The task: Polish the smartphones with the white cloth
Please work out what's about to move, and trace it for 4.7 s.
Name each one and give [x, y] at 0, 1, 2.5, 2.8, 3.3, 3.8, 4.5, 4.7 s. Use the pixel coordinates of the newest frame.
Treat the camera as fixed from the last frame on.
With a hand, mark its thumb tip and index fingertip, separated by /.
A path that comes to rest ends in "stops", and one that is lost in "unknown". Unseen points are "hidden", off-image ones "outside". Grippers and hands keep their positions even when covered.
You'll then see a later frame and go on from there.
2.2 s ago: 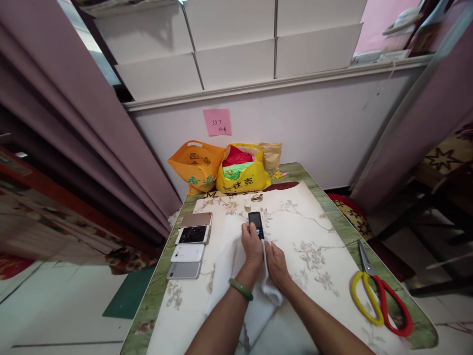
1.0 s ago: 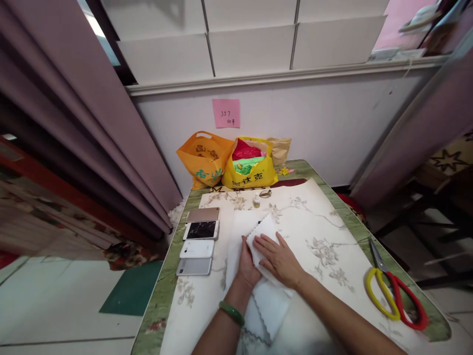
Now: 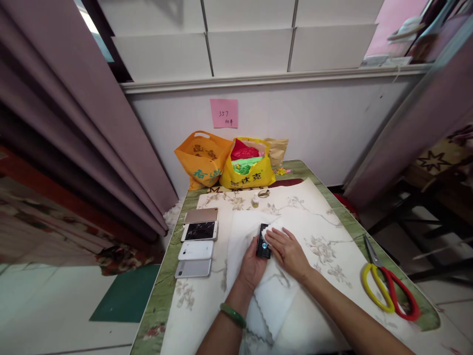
small black phone with blue sticker: [264, 242] [261, 241] [272, 252] [277, 245] [269, 227] [273, 232] [274, 239] [275, 251]
white cloth: [268, 279] [268, 276] [272, 274] [274, 270] [274, 266] [274, 271] [273, 279] [275, 281]
left hand: [257, 238]/[261, 234] [251, 236]/[261, 229] [270, 236]/[268, 247] [270, 228]/[271, 239] [263, 220]/[264, 231] [267, 221]/[267, 234] [277, 246]/[272, 247] [278, 243]/[278, 253]
right hand: [271, 246]/[263, 235] [260, 249]/[256, 229] [278, 223]/[282, 234] [278, 220]/[278, 231] [272, 232]/[271, 244] [276, 229]/[274, 239] [286, 223]/[287, 233] [281, 229]/[284, 238]

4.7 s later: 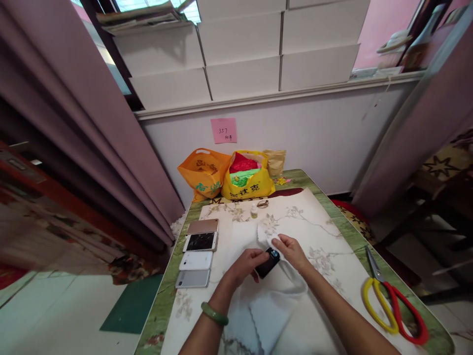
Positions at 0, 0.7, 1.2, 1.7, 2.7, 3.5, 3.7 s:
small black phone with blue sticker: [268, 262] [264, 241] [263, 246] [276, 259] [267, 247] [261, 237] [267, 247]
left hand: [269, 255]/[271, 265] [262, 236]/[265, 245] [259, 236]/[264, 244] [278, 244]/[273, 256] [257, 233]/[259, 243] [255, 229]/[256, 237] [270, 250]/[265, 252]
right hand: [273, 240]/[278, 249] [273, 243]/[272, 254] [281, 237]/[282, 248] [283, 235]/[275, 239] [299, 235]/[287, 238] [275, 241]/[268, 245] [282, 234]/[276, 237]

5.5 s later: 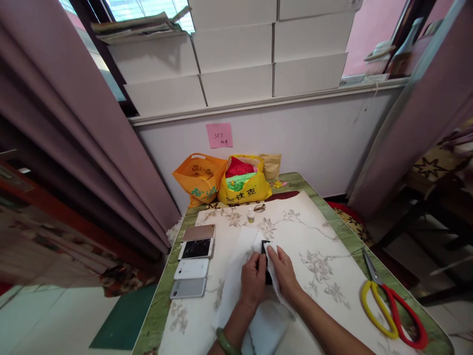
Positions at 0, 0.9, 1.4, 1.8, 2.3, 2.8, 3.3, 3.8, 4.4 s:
small black phone with blue sticker: [267, 261] [258, 245] [266, 269] [265, 245] [247, 248] [254, 256] stops
white cloth: hidden [263, 302] [263, 297] [266, 303] [269, 295] [274, 298] [262, 297] stops
left hand: [264, 257]/[264, 268] [253, 239]/[254, 248] [269, 262]/[265, 271] [263, 246]/[261, 261] [244, 247]/[247, 246] [252, 256]/[254, 248] [241, 251]/[257, 252] [242, 251]/[257, 247] [241, 251]/[254, 250]

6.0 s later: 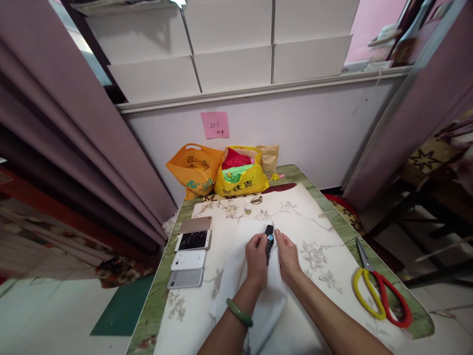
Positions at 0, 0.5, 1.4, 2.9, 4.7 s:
small black phone with blue sticker: [268, 243] [260, 237] [261, 258] [250, 255] hidden
white cloth: [262, 291] [264, 290] [264, 290] [260, 295] [254, 297]
left hand: [267, 236]/[269, 241] [256, 232]/[258, 239] [268, 245]/[266, 252] [244, 242]/[253, 237] [244, 253]/[255, 255]
right hand: [277, 231]/[272, 236] [275, 238]/[271, 245] [272, 238]/[277, 250] [279, 245]/[275, 234] [253, 283]/[246, 260]

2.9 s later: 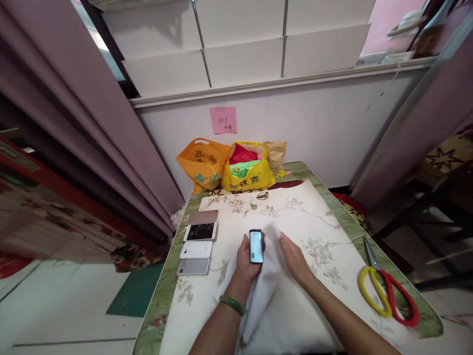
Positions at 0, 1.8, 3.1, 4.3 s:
small black phone with blue sticker: [256, 247] hidden [260, 259] [269, 261]
white cloth: [265, 284] [259, 286] [257, 290] [261, 290]
left hand: [250, 234]/[259, 230] [249, 245]/[261, 247] [262, 246]/[267, 245] [265, 247]/[265, 256]
right hand: [285, 238]/[281, 228] [258, 274]/[251, 251] [265, 248]/[261, 248] [274, 244]/[273, 248]

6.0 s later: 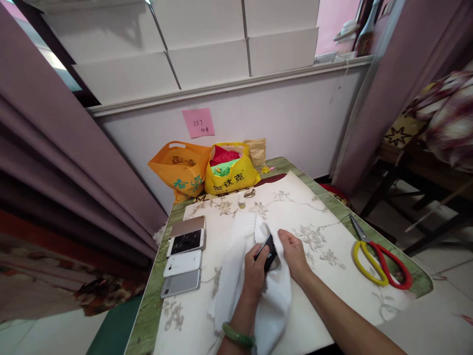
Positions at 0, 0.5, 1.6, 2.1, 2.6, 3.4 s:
small black phone with blue sticker: [267, 253] [265, 245] [249, 244] [251, 246] [259, 245] [253, 251]
white cloth: [262, 282] [265, 282] [262, 286] [263, 287] [267, 284] [273, 281]
left hand: [269, 248]/[271, 256] [265, 246]/[265, 250] [249, 243]/[250, 247] [260, 246]/[255, 240] [255, 243]/[258, 246] [245, 241]/[258, 239]
right hand: [280, 232]/[278, 241] [287, 229]/[276, 224] [269, 247]/[271, 253] [274, 241]/[270, 236] unknown

